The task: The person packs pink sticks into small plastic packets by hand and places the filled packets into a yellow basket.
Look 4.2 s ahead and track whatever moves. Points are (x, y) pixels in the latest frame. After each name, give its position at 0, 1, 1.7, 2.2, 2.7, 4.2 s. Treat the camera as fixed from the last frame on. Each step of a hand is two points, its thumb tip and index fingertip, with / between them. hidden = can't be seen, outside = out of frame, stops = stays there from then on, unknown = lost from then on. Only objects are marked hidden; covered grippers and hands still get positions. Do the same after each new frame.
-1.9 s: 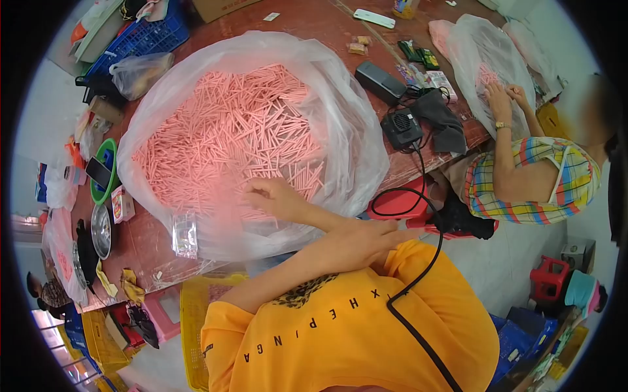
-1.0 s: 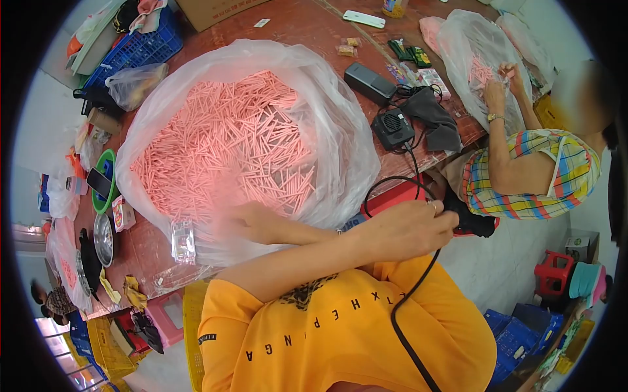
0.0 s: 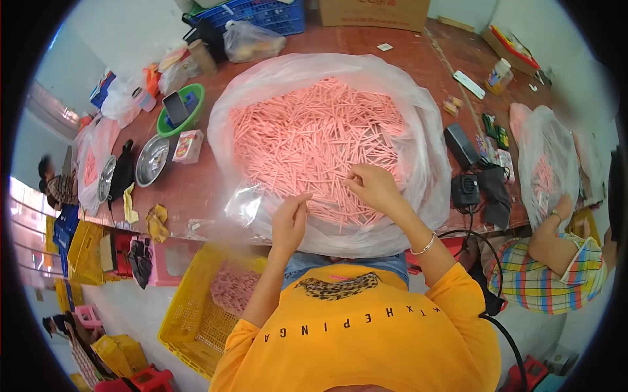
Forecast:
first bundle of pink sticks: (350, 178) (332, 157) (342, 181) (340, 176) (351, 183) (346, 187)
left hand: (302, 206)/(309, 196) (301, 188)/(305, 180) (342, 178)/(339, 160) (341, 183)/(335, 160) (350, 193)/(351, 186) (338, 192)/(344, 176)
right hand: (346, 183)/(353, 181) (331, 162)/(335, 156) (334, 183)/(333, 178) (341, 167)/(337, 181) (357, 158)/(347, 174) (341, 178)/(338, 183)

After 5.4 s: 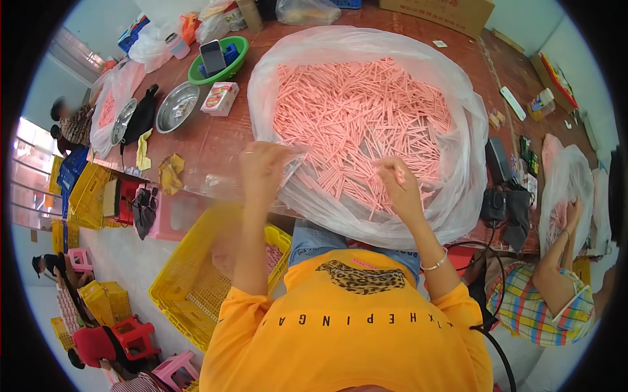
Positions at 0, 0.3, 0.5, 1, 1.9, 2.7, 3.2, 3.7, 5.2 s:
first bundle of pink sticks: (398, 176) (400, 174) (410, 182) (419, 185) (403, 184) (341, 187) (237, 164) stops
first small clear plastic packet: (291, 162) (368, 174) (379, 186) (380, 190) (393, 191) (340, 181) (239, 160) stops
left hand: (291, 154)/(291, 151) (363, 173)/(364, 176) (375, 176)/(371, 177) (382, 185)/(378, 178) (382, 182)/(385, 186) (334, 171)/(337, 165) (288, 166)/(284, 154) (350, 183)/(342, 169) (361, 164)/(363, 156)
right hand: (379, 168)/(376, 168) (380, 175)/(380, 174) (388, 177)/(390, 181) (392, 183)/(394, 182) (415, 159)/(391, 158) (379, 185)/(381, 181) (379, 174)/(385, 169) (371, 199)/(389, 185) (401, 146)/(389, 154)

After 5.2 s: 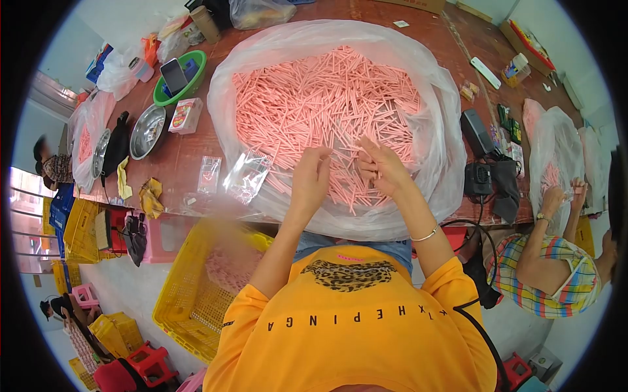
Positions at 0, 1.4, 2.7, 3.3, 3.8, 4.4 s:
second bundle of pink sticks: (365, 157) (348, 171) (369, 181) (367, 177) (377, 182) (374, 178)
left hand: (327, 160)/(328, 151) (347, 166)/(351, 159) (351, 183)/(353, 174) (354, 182)/(358, 174) (338, 181)/(341, 169) (247, 168)/(237, 168)
right hand: (367, 135)/(355, 145) (338, 174)/(340, 160) (381, 159)/(359, 167) (361, 168)/(342, 163) (357, 172)/(362, 184) (359, 168)/(359, 173)

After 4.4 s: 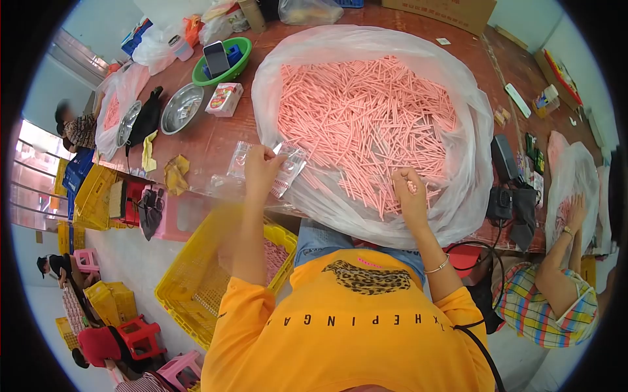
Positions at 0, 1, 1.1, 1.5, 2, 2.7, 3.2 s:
second bundle of pink sticks: (411, 186) (421, 187) (419, 185) (441, 180) (386, 195) (291, 175) (237, 165)
second small clear plastic packet: (281, 162) (384, 198) (385, 197) (399, 202) (391, 191) (224, 164) (238, 161)
left hand: (283, 159)/(273, 157) (383, 184)/(382, 184) (382, 184)/(382, 185) (387, 191)/(382, 198) (376, 179)/(381, 171) (249, 159)/(236, 147) (363, 179)/(362, 165)
right hand: (395, 175)/(394, 180) (392, 188)/(399, 190) (392, 184)/(398, 187) (451, 152)/(429, 163) (393, 185)/(394, 178) (398, 176)/(401, 173) (350, 132)/(369, 129)

